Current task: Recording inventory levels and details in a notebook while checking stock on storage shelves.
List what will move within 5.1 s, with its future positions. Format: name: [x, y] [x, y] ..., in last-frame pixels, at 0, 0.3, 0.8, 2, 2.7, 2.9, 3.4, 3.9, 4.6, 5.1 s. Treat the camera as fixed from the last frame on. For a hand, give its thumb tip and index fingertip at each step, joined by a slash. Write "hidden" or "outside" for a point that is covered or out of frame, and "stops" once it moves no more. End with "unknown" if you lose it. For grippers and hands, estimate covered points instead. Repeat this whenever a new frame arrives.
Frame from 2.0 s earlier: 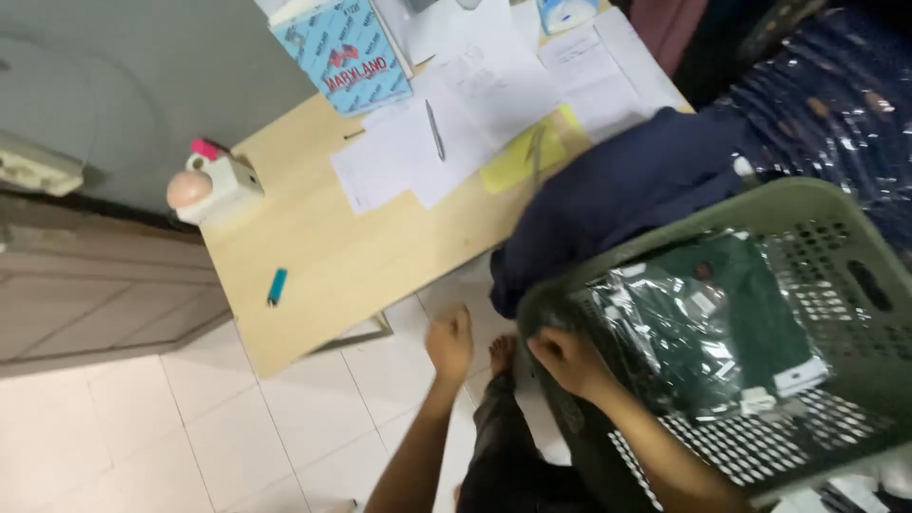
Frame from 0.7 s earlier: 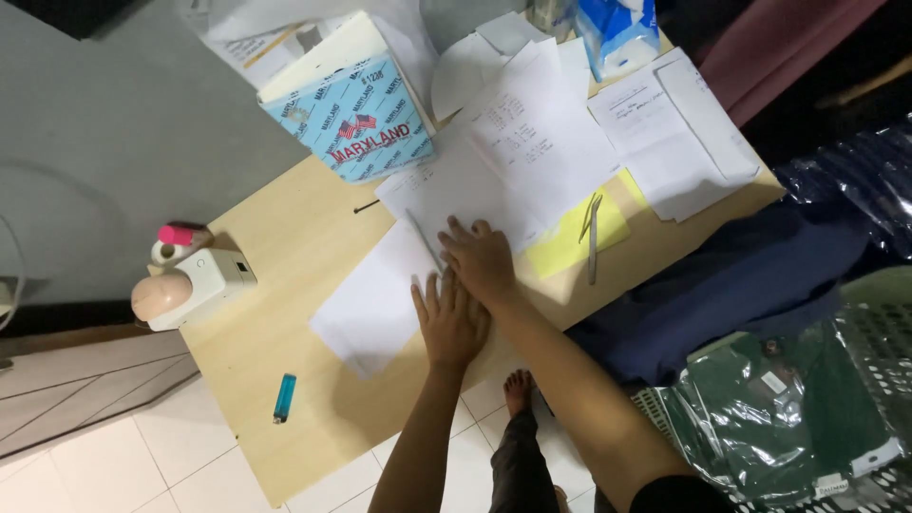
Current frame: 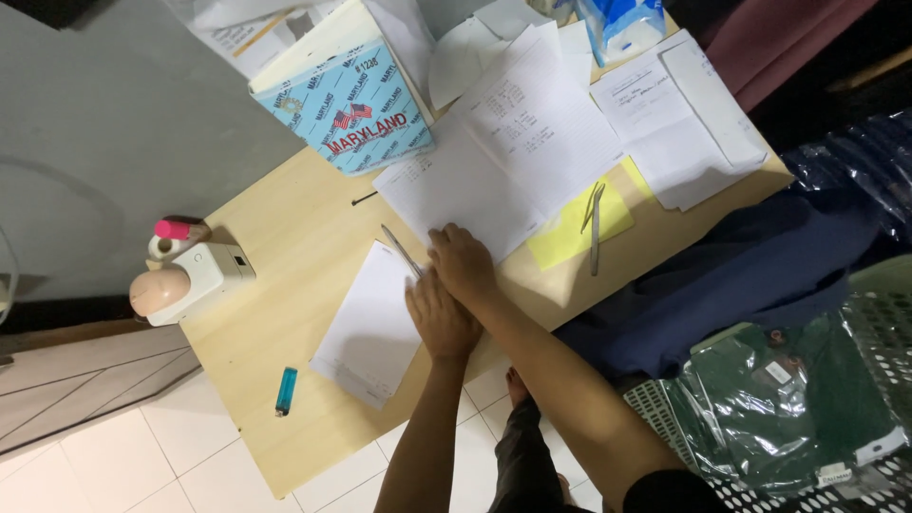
open lined notebook: [496, 160] [496, 160] [492, 162] [552, 185] [642, 311] [701, 351] [723, 443] outside outside outside
silver pen: [403, 252] [407, 252] [459, 284] hidden [432, 283] [449, 286] [509, 326] [644, 303] [800, 338] [911, 354]
left hand: [477, 287]/[448, 263] [438, 283]/[421, 268] [440, 296]/[427, 270] [446, 299]/[432, 268] [456, 306]/[440, 278] [486, 303]/[466, 292] [675, 404]/[692, 387] [891, 477]/[873, 461] outside outside
right hand: [432, 254]/[433, 236] [519, 208]/[567, 194] [521, 197]/[536, 198] [588, 215]/[585, 199] [687, 423]/[697, 388] [725, 479]/[705, 426] outside outside outside outside

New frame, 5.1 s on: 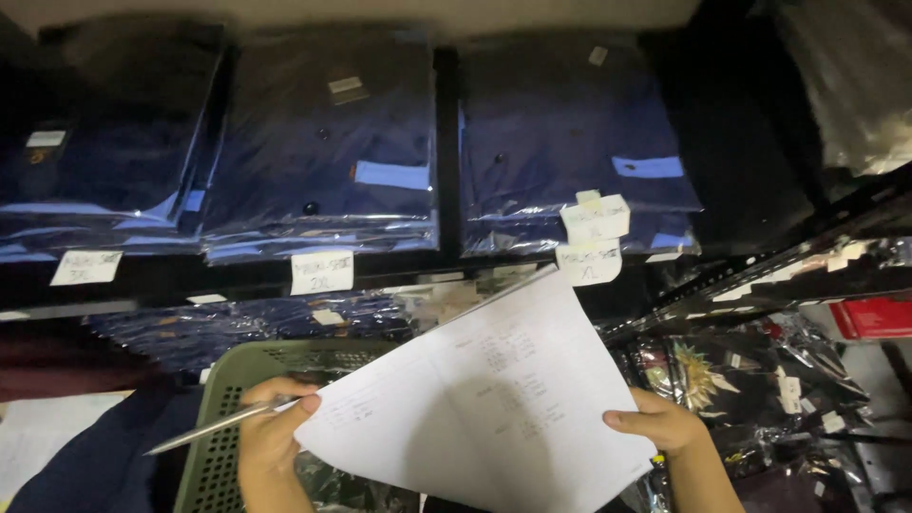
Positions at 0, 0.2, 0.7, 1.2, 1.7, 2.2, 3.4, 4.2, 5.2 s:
open lined notebook: [477, 406] [491, 393] [478, 361] [620, 228] [599, 236] [570, 204] [627, 178] [659, 171] [621, 189]
silver pen: [221, 425] [224, 436] [235, 463] [448, 269] [458, 324] [542, 152] [891, 301] [848, 193] [803, 174]
left hand: [317, 398]/[312, 391] [325, 394]/[316, 386] [278, 398]/[259, 375] [492, 251]/[494, 234] [490, 288]/[509, 277] [499, 145]/[514, 127] [683, 246]/[676, 186] [668, 233]/[695, 183] [641, 220]/[649, 188]
right hand: [610, 419]/[582, 405] [621, 395]/[589, 385] [590, 371]/[562, 349] [771, 176]/[746, 124] [699, 142]/[675, 122] [718, 215]/[721, 178] [890, 281]/[864, 264] [871, 166]/[795, 162] [744, 170]/[748, 173]

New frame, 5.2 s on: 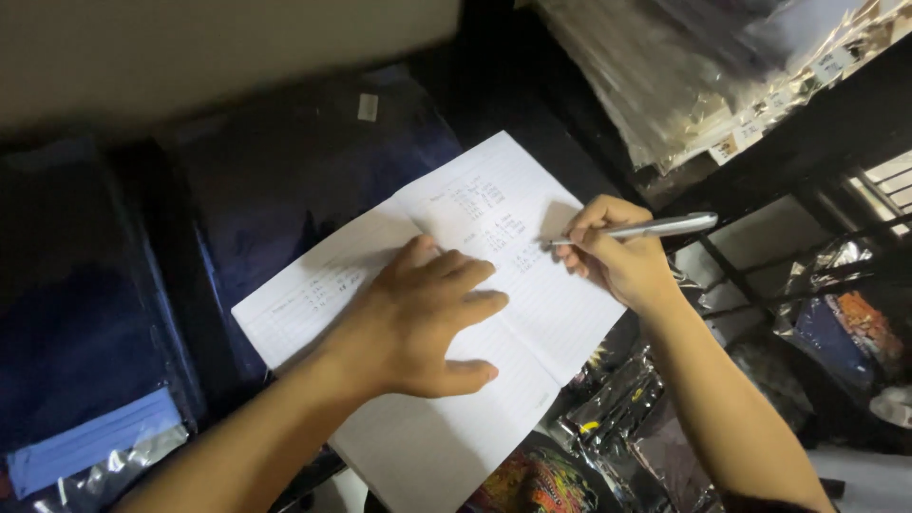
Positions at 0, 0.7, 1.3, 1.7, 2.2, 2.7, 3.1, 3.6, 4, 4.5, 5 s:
silver pen: [631, 231] [639, 243] [603, 274] [598, 274] [592, 276] [592, 276] [595, 275] [597, 277] [597, 277] [599, 272] [604, 271]
left hand: [486, 372]/[480, 316] [489, 371]/[500, 300] [485, 374]/[491, 314] [487, 376]/[483, 313] [487, 374]/[472, 319] [487, 368]/[472, 321] [490, 369]/[477, 318] [493, 375]/[495, 305] [492, 374]/[499, 302] [491, 375]/[505, 300] [492, 375]/[506, 299]
right hand: [571, 234]/[577, 239] [567, 242]/[584, 258] [530, 283]/[555, 297] [523, 287]/[547, 300] [521, 287]/[550, 297] [520, 286]/[550, 299] [522, 284]/[553, 296] [524, 283]/[557, 297] [526, 282]/[557, 297] [526, 281]/[558, 295] [531, 279]/[566, 294]

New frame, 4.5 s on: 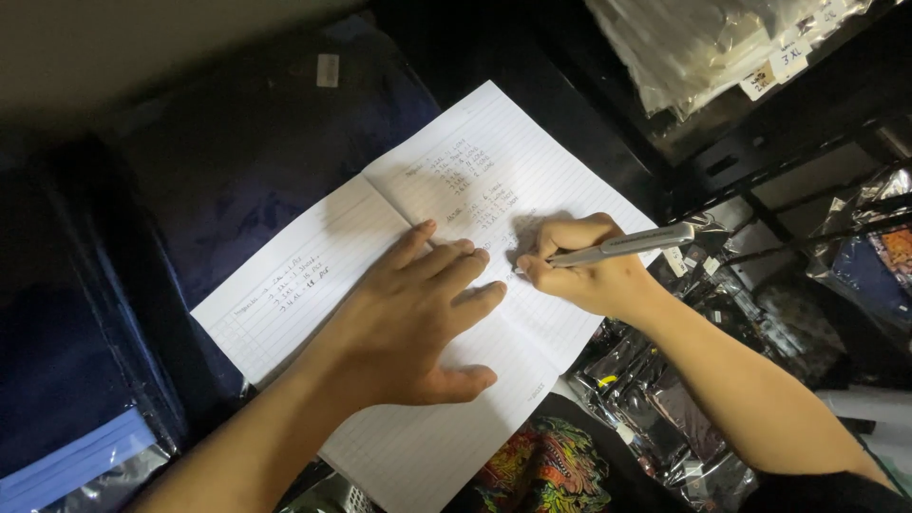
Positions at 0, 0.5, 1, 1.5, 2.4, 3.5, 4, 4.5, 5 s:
silver pen: [607, 249] [613, 248] [609, 250] [609, 249] [616, 244] [605, 241] [603, 247] [612, 228] [639, 238]
right hand: [522, 263]/[559, 278] [528, 261]/[569, 277] [529, 260]/[572, 275] [524, 262]/[576, 273] [532, 256]/[571, 271] [518, 264]/[561, 275] [517, 263]/[559, 277] [533, 251]/[562, 267] [559, 254]/[571, 265]

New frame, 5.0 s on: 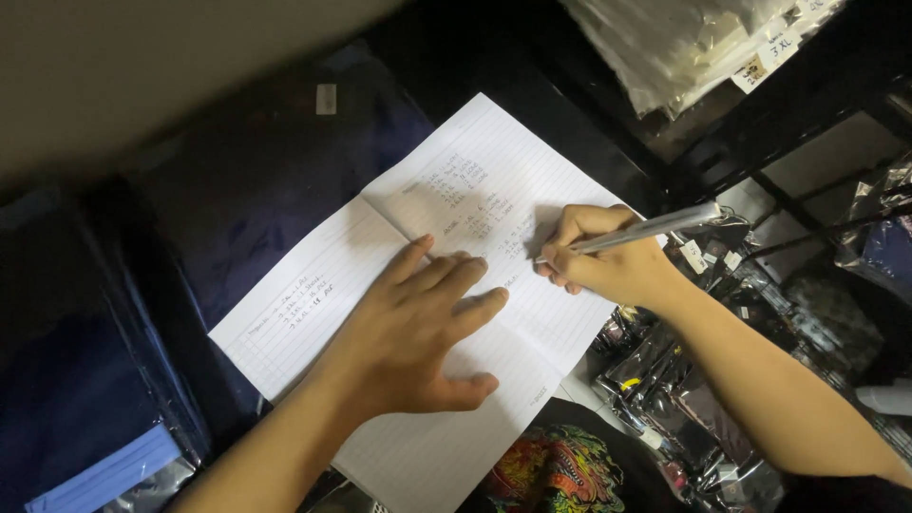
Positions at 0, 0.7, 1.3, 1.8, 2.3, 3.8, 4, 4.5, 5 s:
silver pen: [630, 235] [612, 230] [603, 233] [604, 232] [604, 238] [622, 240] [618, 241] [617, 243] [611, 251]
right hand: [554, 256]/[566, 266] [539, 256]/[562, 266] [526, 257]/[557, 267] [525, 257]/[557, 266] [524, 259]/[561, 269] [540, 257]/[579, 271] [535, 258]/[574, 273] [532, 261]/[563, 274] [523, 265]/[571, 276]

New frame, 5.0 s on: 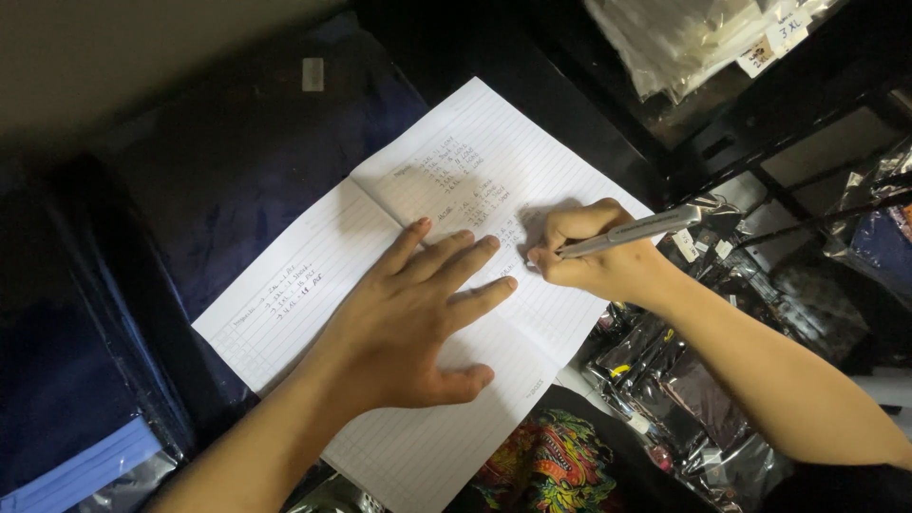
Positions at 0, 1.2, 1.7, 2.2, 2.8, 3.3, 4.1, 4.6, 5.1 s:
open lined notebook: [428, 285] [428, 285] [428, 285] [427, 273] [428, 189] [430, 188] [425, 221] [420, 247] [431, 242]
silver pen: [614, 238] [619, 233] [638, 219] [642, 194] [629, 152] [629, 156] [625, 153] [630, 160] [611, 162]
left hand: [485, 373]/[509, 280] [487, 371]/[511, 282] [489, 377]/[512, 281] [502, 473]/[549, 345] [391, 315]/[428, 289] [385, 319]/[404, 314] [446, 357]/[451, 252] [470, 353]/[470, 249] [479, 360]/[487, 249]
right hand: [522, 252]/[571, 264] [529, 247]/[577, 260] [553, 234]/[584, 252] [560, 218]/[595, 231] [551, 168]/[575, 180] [548, 166]/[572, 187] [551, 180]/[573, 191] [559, 183]/[574, 194] [537, 192]/[551, 203]

